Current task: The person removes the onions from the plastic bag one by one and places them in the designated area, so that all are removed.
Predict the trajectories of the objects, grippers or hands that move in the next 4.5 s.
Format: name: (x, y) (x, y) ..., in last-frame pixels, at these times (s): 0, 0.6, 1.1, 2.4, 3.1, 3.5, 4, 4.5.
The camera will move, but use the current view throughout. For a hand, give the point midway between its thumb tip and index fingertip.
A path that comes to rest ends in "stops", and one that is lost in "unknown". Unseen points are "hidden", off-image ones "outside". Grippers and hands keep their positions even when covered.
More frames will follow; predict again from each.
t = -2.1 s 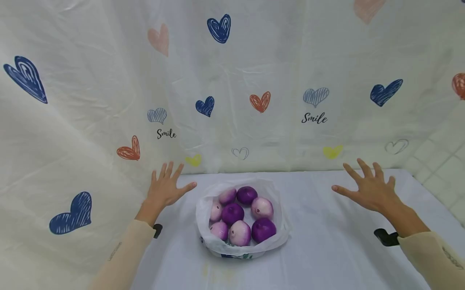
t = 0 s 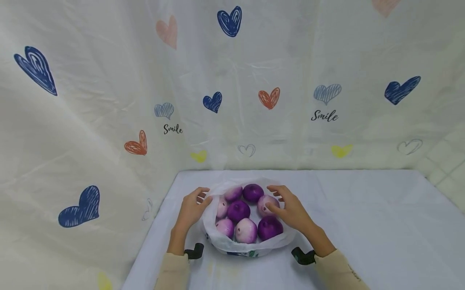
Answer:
pale pink onion: (267, 205) (266, 206) (265, 206) (281, 186) (301, 180) (313, 181) (320, 185) (318, 190)
right hand: (273, 197) (272, 204) (272, 205) (291, 185) (311, 178) (323, 179) (330, 182) (328, 188)

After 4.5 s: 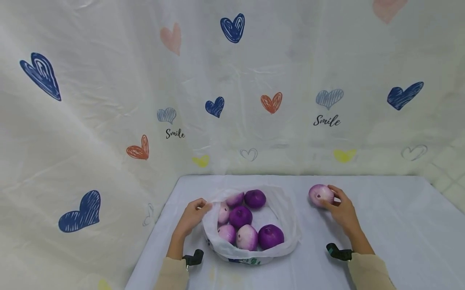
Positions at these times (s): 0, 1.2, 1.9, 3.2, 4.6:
dark purple onion: (271, 237) (271, 237) (271, 237) (270, 237) (292, 198)
right hand: (331, 193) (329, 184) (277, 215) (273, 232) (302, 195)

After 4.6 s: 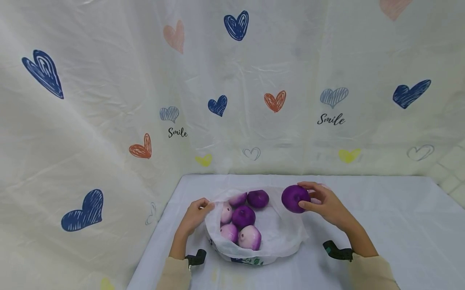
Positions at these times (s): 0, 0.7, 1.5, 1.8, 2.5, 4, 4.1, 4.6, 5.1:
dark purple onion: (296, 198) (330, 184) (346, 187) (349, 190) (349, 197) (346, 200) stops
right hand: (306, 195) (343, 181) (357, 184) (358, 186) (362, 193) (361, 194) (361, 194) (361, 187) (315, 185)

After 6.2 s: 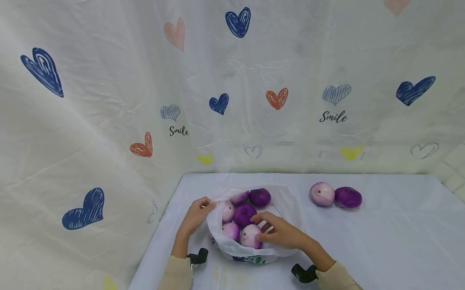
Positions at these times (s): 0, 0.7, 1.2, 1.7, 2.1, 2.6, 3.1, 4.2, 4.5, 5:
pale pink onion: (251, 237) (251, 239) (252, 239) (257, 232) (262, 223) (271, 210) (285, 200) (314, 185) (325, 182) (343, 179)
right hand: (260, 230) (257, 237) (258, 237) (263, 228) (270, 219) (281, 208) (294, 198) (326, 183) (336, 181) (356, 178)

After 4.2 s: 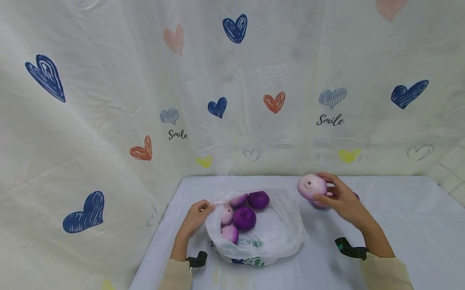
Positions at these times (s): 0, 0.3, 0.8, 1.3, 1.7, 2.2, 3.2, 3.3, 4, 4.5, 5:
pale pink onion: (312, 187) (322, 184) (340, 181) (357, 182) (365, 186) (376, 191) (376, 200) stops
right hand: (323, 185) (333, 183) (352, 179) (368, 180) (376, 184) (390, 189) (392, 197) (391, 197) (389, 197) (392, 196) (396, 186)

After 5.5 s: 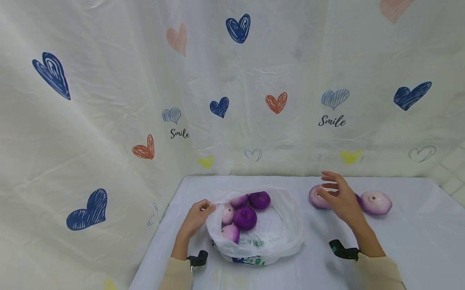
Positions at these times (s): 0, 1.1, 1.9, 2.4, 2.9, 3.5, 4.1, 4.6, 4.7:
dark purple onion: (245, 218) (245, 218) (245, 218) (252, 214) (268, 207) (293, 206) (312, 204) (323, 202) (324, 203)
right hand: (327, 180) (257, 214) (250, 216) (257, 212) (274, 207) (300, 206) (320, 202) (332, 199) (334, 200)

